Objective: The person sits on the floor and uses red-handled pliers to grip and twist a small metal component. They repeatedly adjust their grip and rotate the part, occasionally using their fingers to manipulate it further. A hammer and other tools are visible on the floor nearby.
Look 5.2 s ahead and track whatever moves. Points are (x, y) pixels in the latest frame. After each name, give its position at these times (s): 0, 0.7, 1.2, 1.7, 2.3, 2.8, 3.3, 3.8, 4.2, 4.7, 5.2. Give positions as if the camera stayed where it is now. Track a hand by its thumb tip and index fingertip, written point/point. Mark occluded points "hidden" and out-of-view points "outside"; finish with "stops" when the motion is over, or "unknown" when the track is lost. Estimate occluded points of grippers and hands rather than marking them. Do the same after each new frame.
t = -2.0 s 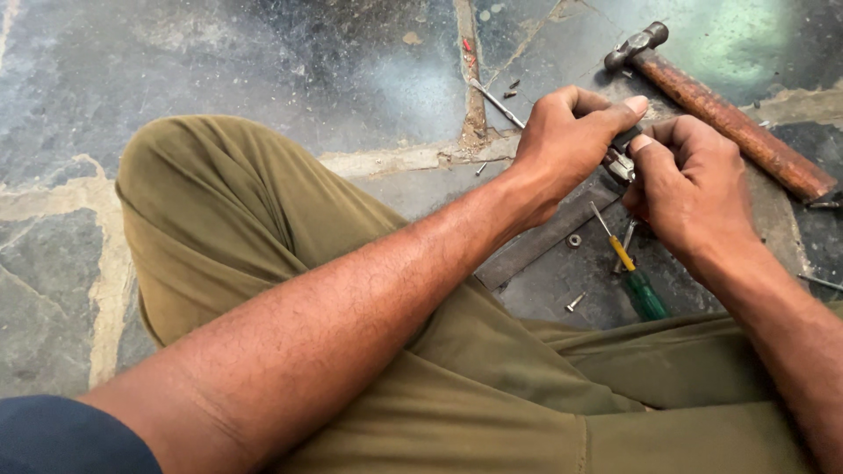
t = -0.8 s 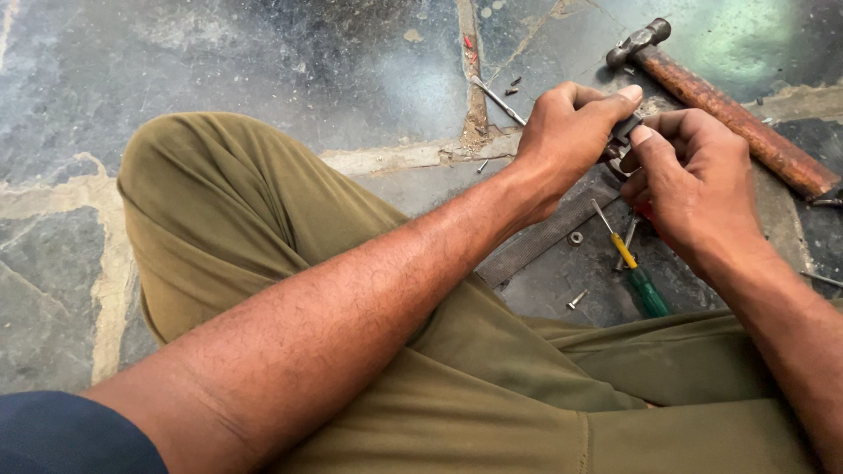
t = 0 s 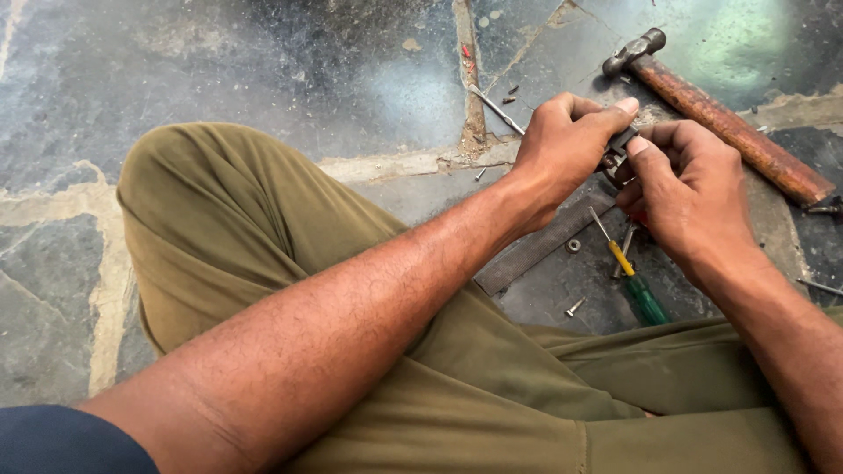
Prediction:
small black component with copper studs: (619, 144) (616, 139) (579, 117) (553, 99) (535, 83) (542, 90) (545, 81) (558, 87) (547, 72) (552, 84) (568, 90)
red-handled pliers: (630, 204) (630, 204) (661, 223) (656, 182) (623, 171) (639, 141) (632, 142) (628, 169) (604, 178) (641, 151) (634, 178)
left hand: (631, 102)/(607, 122) (623, 93)/(607, 123) (575, 75)/(589, 102) (540, 65)/(554, 90) (525, 43)/(514, 67) (547, 48)/(526, 79) (543, 36)/(531, 68) (567, 41)/(551, 71) (537, 28)/(544, 51) (548, 36)/(541, 63) (572, 42)/(566, 69)
right hand: (637, 146)/(635, 147) (693, 102)/(662, 146) (636, 253)/(676, 179) (650, 180)/(636, 182) (600, 198)/(596, 172) (637, 189)/(649, 149) (621, 198)/(637, 158) (623, 202)/(637, 224) (668, 159)/(593, 202) (617, 199)/(643, 165) (637, 200)/(615, 206)

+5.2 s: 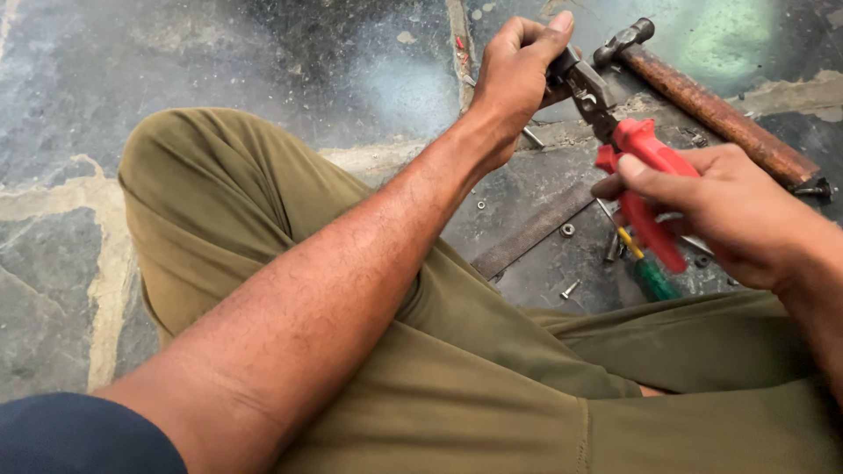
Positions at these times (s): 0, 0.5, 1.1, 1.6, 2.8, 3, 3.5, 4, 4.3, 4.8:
small black component with copper studs: (561, 66) (537, 65) (614, 112) (625, 120) (616, 111) (613, 113) (614, 113) (614, 110) (621, 116) (560, 96)
red-handled pliers: (628, 144) (660, 145) (650, 185) stops
left hand: (564, 17)/(559, 46) (526, 20)/(539, 59) (614, 63)/(604, 92) (625, 74)/(610, 100) (611, 66)/(599, 92) (607, 69)/(598, 96) (610, 67)/(600, 95) (606, 62)/(599, 92) (616, 68)/(612, 98) (546, 55)/(559, 90)
right hand: (632, 168)/(611, 178) (642, 182)/(687, 204) (632, 116)/(639, 109) (654, 103)/(639, 125) (635, 102)/(636, 107) (642, 96)/(629, 131) (635, 114)/(647, 116) (633, 107)/(642, 111) (651, 91)/(657, 139) (555, 252)/(568, 222)

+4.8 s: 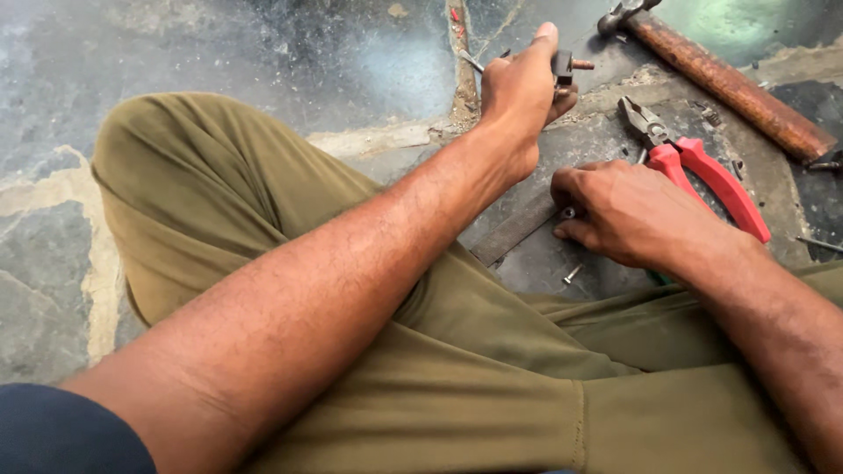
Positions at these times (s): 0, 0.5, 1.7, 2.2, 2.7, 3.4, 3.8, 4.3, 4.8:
small black component with copper studs: (562, 70) (596, 89) (615, 90) (623, 90) (619, 93) (616, 98) (617, 96) (619, 96) (617, 89)
left hand: (548, 26)/(562, 64) (598, 50)/(578, 75) (621, 41)/(602, 71) (629, 50)/(608, 74) (627, 45)/(609, 71) (623, 52)/(601, 81) (624, 46)/(602, 78) (626, 50)/(602, 77) (620, 40)/(603, 71)
right hand: (558, 234)/(572, 203) (636, 80)/(641, 80) (638, 83)/(631, 95) (649, 73)/(631, 104) (632, 89)/(632, 95) (640, 83)/(634, 99) (631, 95)/(632, 96) (641, 89)/(631, 119) (634, 86)/(631, 89)

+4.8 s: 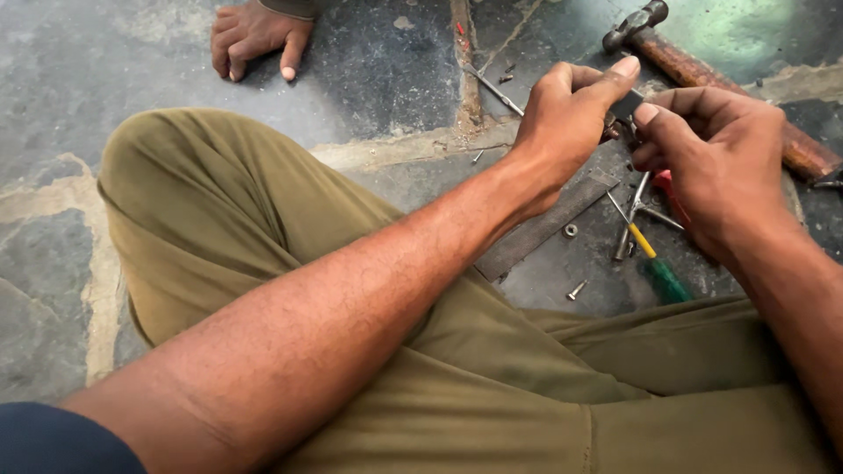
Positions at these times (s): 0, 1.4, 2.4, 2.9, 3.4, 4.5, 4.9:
small black component with copper studs: (624, 111) (542, 54) (608, 106) (613, 104) (618, 106) (627, 110) (626, 100)
small metal nut: (570, 230) (570, 230) (649, 108) (644, 99) hidden hidden hidden
left hand: (628, 63)/(610, 90) (516, 11)/(529, 44) (615, 60)/(594, 87) (619, 57)/(599, 87) (630, 59)/(604, 87) (641, 60)/(616, 86) (637, 51)/(607, 85)
right hand: (642, 109)/(638, 111) (575, 193)/(601, 189) (665, 102)/(673, 87) (658, 95)/(650, 99) (675, 84)/(639, 131) (672, 93)/(664, 137) (664, 76)/(644, 112)

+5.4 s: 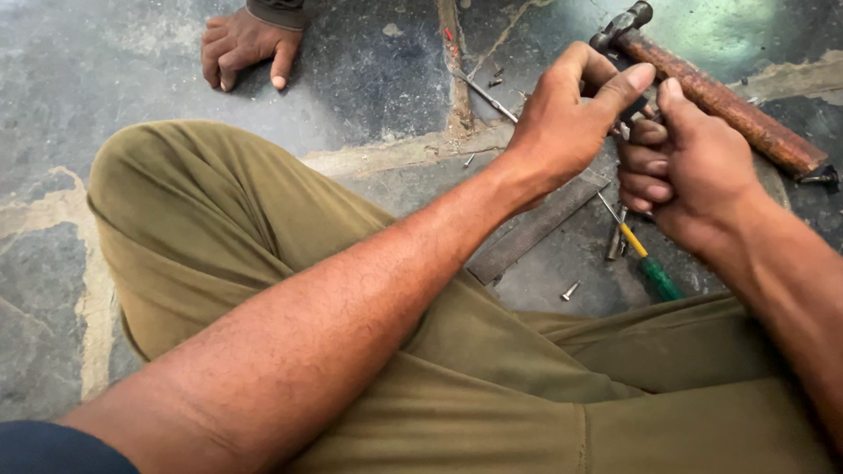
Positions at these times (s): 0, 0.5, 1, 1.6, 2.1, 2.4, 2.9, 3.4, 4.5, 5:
small black component with copper studs: (632, 109) (621, 102) (632, 99) (618, 128) (619, 120) (615, 103) (617, 97) (619, 95) (610, 104) (617, 105)
left hand: (646, 70)/(614, 89) (631, 57)/(607, 83) (640, 60)/(608, 84) (638, 79)/(600, 92) (636, 67)/(592, 84) (628, 56)/(590, 81) (628, 54)/(592, 77) (629, 51)/(593, 78) (616, 58)/(593, 92) (627, 61)/(601, 90)
right hand: (670, 79)/(664, 143) (649, 67)/(645, 135) (682, 65)/(646, 138) (612, 145)/(606, 163) (611, 136)/(641, 124) (647, 83)/(624, 122) (636, 101)/(625, 99) (665, 82)/(657, 88) (642, 105)/(643, 85) (669, 74)/(637, 122)

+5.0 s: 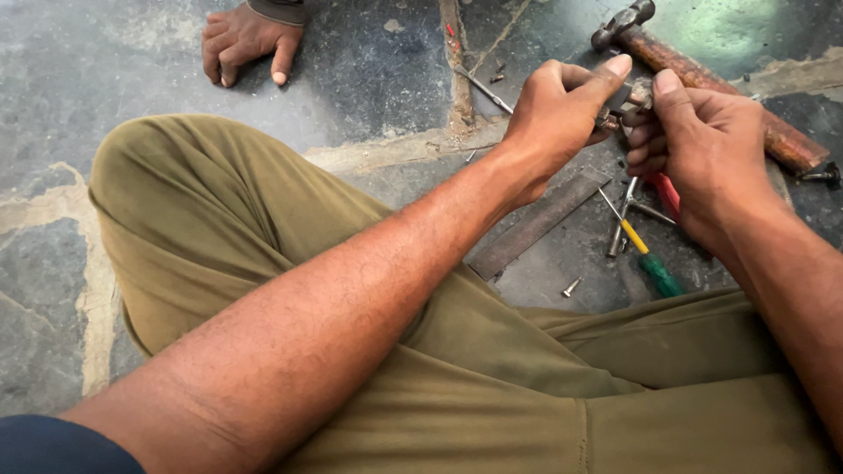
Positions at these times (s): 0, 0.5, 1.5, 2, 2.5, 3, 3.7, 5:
small black component with copper studs: (614, 104) (611, 99) (614, 110) (623, 108) (610, 120) (615, 127) (629, 151) (636, 141)
left hand: (624, 60)/(599, 89) (617, 54)/(597, 87) (622, 60)/(602, 91) (634, 66)/(611, 88) (623, 67)/(593, 96) (631, 89)/(594, 106) (641, 116)/(608, 130) (650, 93)/(614, 127)
right hand: (665, 74)/(634, 121) (662, 73)/(648, 93) (651, 89)/(654, 120) (660, 85)/(639, 143) (631, 110)/(600, 149) (632, 138)/(613, 161) (639, 159)/(628, 188) (674, 141)/(665, 138)

